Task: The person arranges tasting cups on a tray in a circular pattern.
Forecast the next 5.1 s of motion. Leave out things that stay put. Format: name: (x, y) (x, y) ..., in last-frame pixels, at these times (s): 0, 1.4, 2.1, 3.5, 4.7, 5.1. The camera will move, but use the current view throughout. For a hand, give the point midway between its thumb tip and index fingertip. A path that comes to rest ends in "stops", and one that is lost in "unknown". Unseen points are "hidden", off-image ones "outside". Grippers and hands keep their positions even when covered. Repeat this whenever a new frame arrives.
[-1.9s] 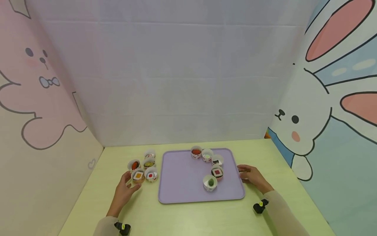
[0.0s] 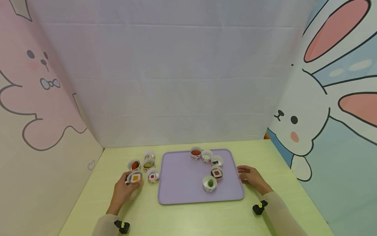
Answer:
cup with orange-centered sushi roll: (135, 178) (171, 172) (191, 177) (196, 186) stops
left hand: (135, 177) (171, 171) (192, 177) (198, 186) (185, 172) (171, 168)

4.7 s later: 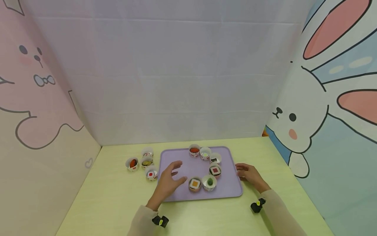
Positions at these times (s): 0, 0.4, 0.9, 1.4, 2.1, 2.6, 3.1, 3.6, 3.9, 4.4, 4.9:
cup with red-centered sushi roll: (151, 174) (151, 174) (151, 174) (151, 174) (151, 173) (151, 173) (151, 174) (150, 176) (149, 176) (155, 170) (166, 168)
left hand: (184, 170) (170, 166) (152, 168) (147, 169) (149, 172) (150, 172) (150, 173) (149, 176) (149, 175) (155, 170) (165, 167)

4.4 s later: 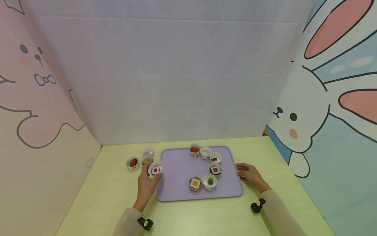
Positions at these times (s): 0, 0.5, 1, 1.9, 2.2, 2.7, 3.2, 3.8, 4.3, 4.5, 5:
cup with red-centered sushi roll: (156, 170) (166, 167) (176, 171) (183, 177) stops
left hand: (156, 169) (166, 166) (176, 170) (183, 176) (183, 178) (183, 177) (183, 177) (176, 174) (165, 165) (160, 162) (144, 155)

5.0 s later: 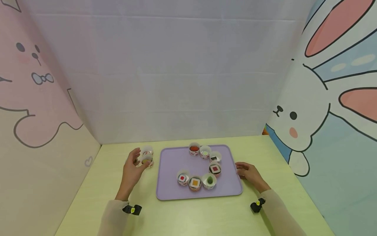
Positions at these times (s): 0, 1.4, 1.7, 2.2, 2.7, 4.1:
cup with red roe sushi: hidden (132, 163) (133, 163) (134, 165) (134, 165) (137, 153)
left hand: (143, 155) (129, 163) (130, 163) (133, 164) (134, 165) (137, 152)

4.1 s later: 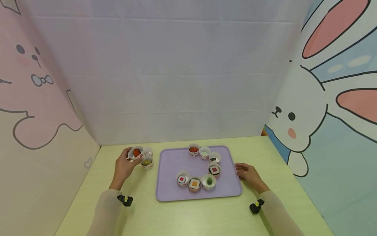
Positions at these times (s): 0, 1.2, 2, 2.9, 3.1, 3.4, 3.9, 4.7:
cup with red roe sushi: (136, 154) (162, 153) (171, 161) (175, 166) stops
left hand: (137, 153) (164, 153) (172, 162) (175, 165) stops

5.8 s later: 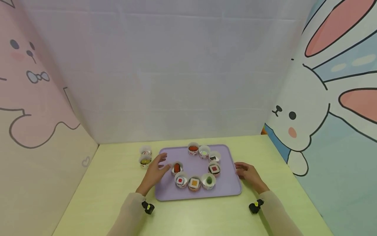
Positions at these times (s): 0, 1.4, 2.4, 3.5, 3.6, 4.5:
cup with yellow-green sushi: (145, 161) (145, 160) (145, 160) (144, 161) (143, 161) (147, 153)
left hand: (168, 159) (144, 156) (146, 159) (144, 160) (143, 160) (148, 151)

